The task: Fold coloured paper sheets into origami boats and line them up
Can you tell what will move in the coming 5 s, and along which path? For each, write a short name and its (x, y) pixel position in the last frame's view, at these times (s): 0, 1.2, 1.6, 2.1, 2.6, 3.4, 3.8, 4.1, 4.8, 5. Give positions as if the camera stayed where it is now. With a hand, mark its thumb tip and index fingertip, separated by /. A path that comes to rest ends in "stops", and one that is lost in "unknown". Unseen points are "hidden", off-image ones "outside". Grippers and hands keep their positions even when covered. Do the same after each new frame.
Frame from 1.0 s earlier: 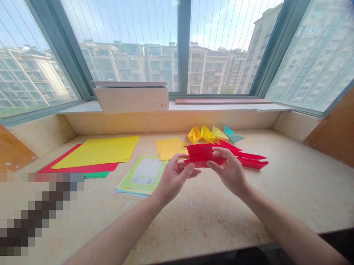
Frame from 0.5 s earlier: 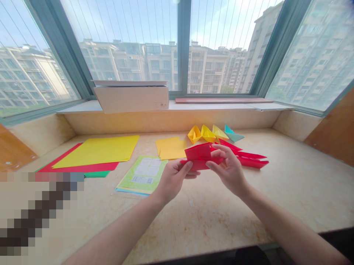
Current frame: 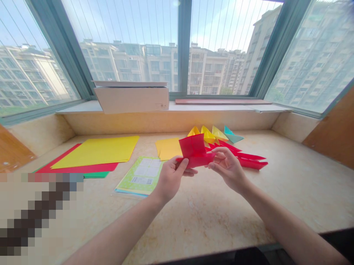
left hand: (190, 158)/(191, 162) (194, 162)/(193, 162) (193, 160)/(193, 163) (194, 162)/(192, 163) (189, 160)/(188, 162) (195, 164)/(195, 164) (195, 166)/(194, 167) (195, 166)/(194, 167) (201, 170)/(199, 169) (201, 171)/(200, 170)
right hand: (209, 165)/(213, 155) (207, 162)/(204, 147) (205, 163)/(202, 159) (206, 161)/(201, 156) (205, 162)/(204, 152) (198, 172)/(200, 167) (196, 174)/(196, 175) (197, 171)/(197, 174) (199, 169)/(202, 164) (199, 169)/(202, 162)

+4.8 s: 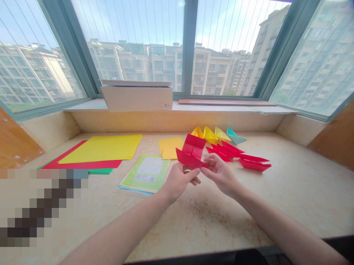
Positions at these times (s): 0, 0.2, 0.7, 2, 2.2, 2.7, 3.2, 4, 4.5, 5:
left hand: (203, 170)/(201, 168) (203, 171)/(202, 170) (202, 170)/(201, 171) (203, 172)/(203, 171) (203, 171)/(203, 171) (200, 166)/(201, 170) (201, 169)/(202, 173) (200, 168)/(201, 172) (196, 160)/(198, 162) (194, 160)/(194, 158)
right hand: (201, 169)/(204, 164) (202, 169)/(205, 162) (202, 168)/(204, 159) (203, 167)/(205, 167) (203, 167)/(205, 167) (203, 170)/(204, 167) (201, 172)/(200, 175) (202, 168)/(206, 163) (202, 166)/(201, 154) (201, 164)/(200, 167)

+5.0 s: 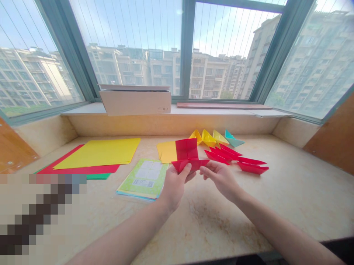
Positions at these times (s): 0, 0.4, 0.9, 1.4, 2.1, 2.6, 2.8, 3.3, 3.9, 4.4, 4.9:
partly folded red origami paper: (188, 156) (190, 158) (190, 156) (189, 155) (195, 169) (193, 171) (193, 171) (191, 174) (193, 176) (200, 178) (201, 179)
left hand: (193, 164)/(193, 162) (194, 165)/(196, 165) (199, 168)/(196, 166) (201, 171)/(201, 175) (194, 167)/(194, 167) (190, 162)/(192, 163) (191, 163)/(193, 165) (188, 160)/(187, 167) (190, 163)/(190, 172) (198, 170)/(195, 173) (199, 174)/(198, 170)
right hand: (200, 168)/(199, 171) (203, 167)/(207, 177) (204, 164)/(202, 175) (202, 168)/(202, 177) (207, 164)/(202, 163) (208, 171)/(199, 164) (208, 173)/(198, 166) (207, 175)/(200, 175) (207, 178)/(206, 179) (208, 163)/(207, 164) (209, 164)/(208, 163)

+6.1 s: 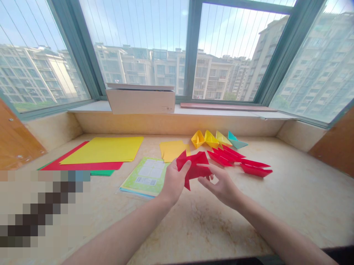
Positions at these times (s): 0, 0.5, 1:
left hand: (191, 160)/(191, 159) (198, 165)/(200, 166) (199, 165)/(200, 162)
right hand: (200, 178)/(195, 169) (205, 171)/(201, 170) (207, 176)/(197, 175)

